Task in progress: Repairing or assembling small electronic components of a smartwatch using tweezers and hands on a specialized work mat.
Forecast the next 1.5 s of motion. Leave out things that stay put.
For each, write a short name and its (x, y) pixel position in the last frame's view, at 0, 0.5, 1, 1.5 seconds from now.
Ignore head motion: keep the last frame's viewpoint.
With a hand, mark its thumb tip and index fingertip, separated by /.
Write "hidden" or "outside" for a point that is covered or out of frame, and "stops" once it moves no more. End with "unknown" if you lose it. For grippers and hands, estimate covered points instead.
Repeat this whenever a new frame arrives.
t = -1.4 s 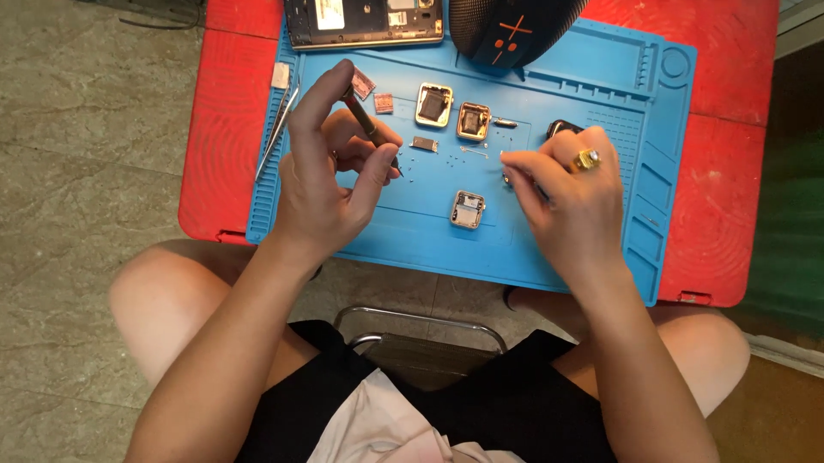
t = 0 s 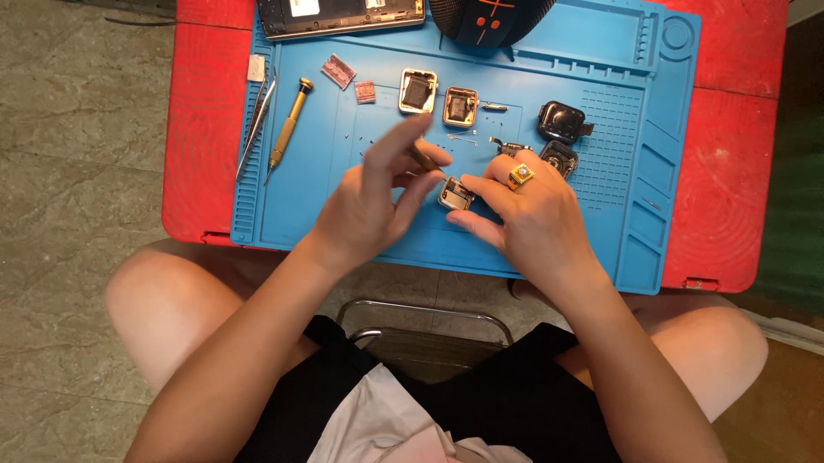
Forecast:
dark precision screwdriver: (422, 158) (441, 170) hidden hidden
left hand: (431, 180)/(421, 125) (444, 180)/(446, 139) (466, 188)/(508, 183) (466, 185)/(508, 179)
right hand: (448, 215)/(467, 185) (455, 205)/(471, 185) (461, 203)/(483, 197) (462, 205)/(487, 203)

